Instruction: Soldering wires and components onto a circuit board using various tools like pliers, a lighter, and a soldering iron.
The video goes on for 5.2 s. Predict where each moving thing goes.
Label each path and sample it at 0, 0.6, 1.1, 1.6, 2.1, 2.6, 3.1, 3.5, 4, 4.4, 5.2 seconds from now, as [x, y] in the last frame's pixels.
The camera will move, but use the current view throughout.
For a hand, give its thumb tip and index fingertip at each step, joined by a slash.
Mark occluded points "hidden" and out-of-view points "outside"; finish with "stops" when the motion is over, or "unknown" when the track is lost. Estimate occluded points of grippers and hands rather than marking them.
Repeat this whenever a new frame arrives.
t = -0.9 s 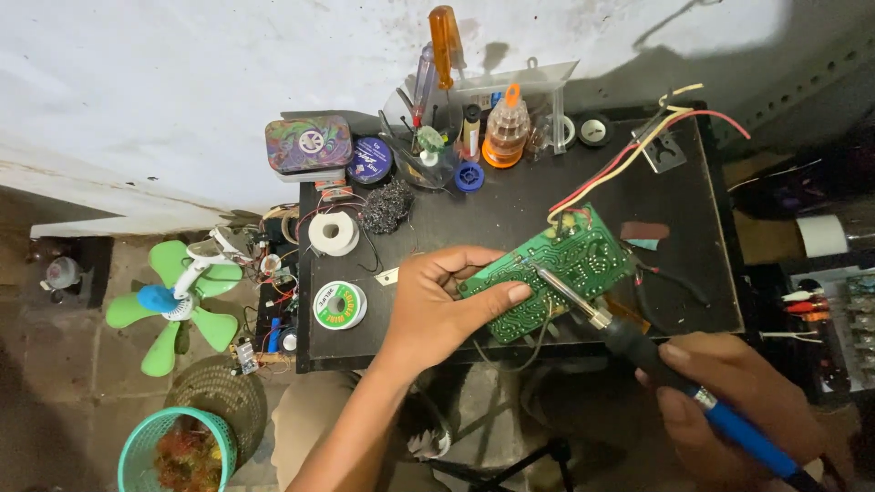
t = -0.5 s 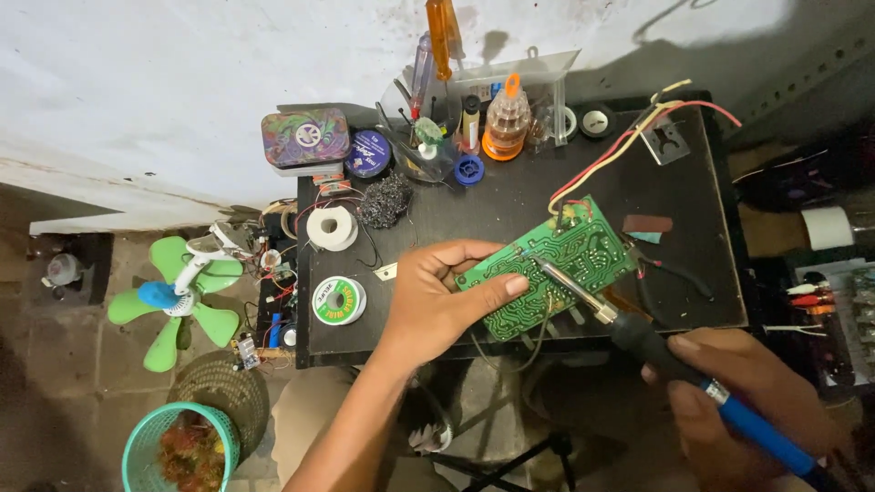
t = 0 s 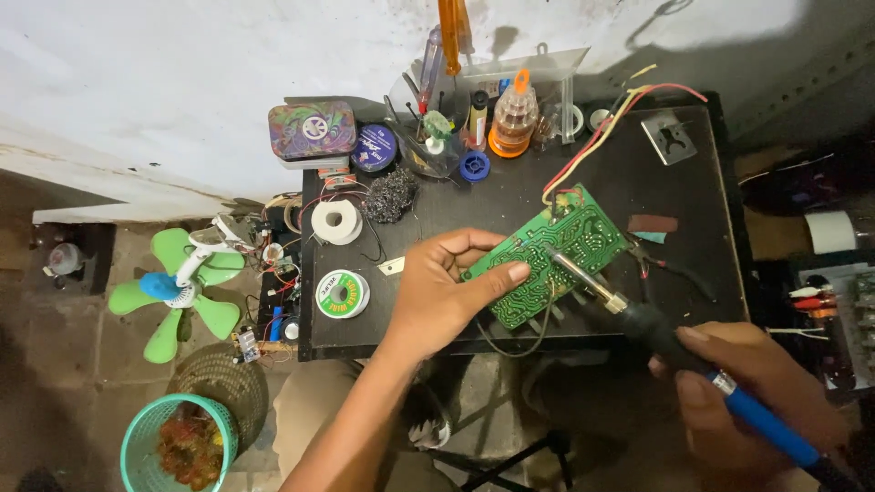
blue and black soldering iron: [684, 359] [663, 357] [664, 358] [659, 357] [659, 357] [664, 358] [668, 357] [691, 349] [703, 350] [700, 343] [708, 342]
left hand: [523, 270]/[518, 253] [527, 273]/[522, 256] [526, 276]/[520, 255] [528, 277]/[523, 255] [527, 276]/[520, 255] [526, 276]/[520, 255] [525, 274]/[522, 255] [534, 269]/[523, 252] [539, 264]/[521, 247] [523, 253]/[516, 245] [482, 271]/[477, 267]
right hand: [691, 380]/[686, 326] [660, 373]/[659, 335] [665, 383]/[661, 332] [657, 373]/[658, 337] [657, 376]/[657, 333] [665, 383]/[662, 330] [669, 385]/[668, 330] [686, 373]/[689, 324] [699, 368]/[690, 334] [695, 351]/[697, 316] [698, 358]/[683, 355]

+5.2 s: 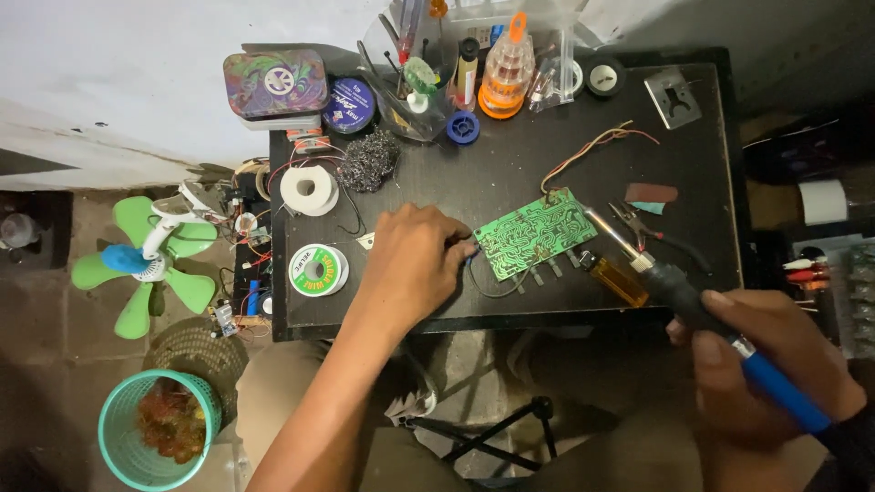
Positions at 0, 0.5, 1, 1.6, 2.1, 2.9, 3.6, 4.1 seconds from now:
blue and black soldering iron: [708, 321] [707, 318] [701, 314] [654, 297] [627, 289] [631, 285] [638, 282] [653, 284]
left hand: [471, 246]/[465, 242] [468, 252]/[465, 258] [484, 227]/[487, 233] [509, 212]/[511, 212] [511, 211]/[515, 210] [503, 206]/[515, 208] [501, 206]/[513, 202] [494, 227]/[500, 228]
right hand: [697, 338]/[680, 334] [695, 336]/[673, 337] [694, 333]/[686, 295] [650, 306]/[650, 276] [620, 301]/[626, 277] [626, 293]/[631, 270] [632, 293]/[635, 266] [648, 293]/[649, 268]

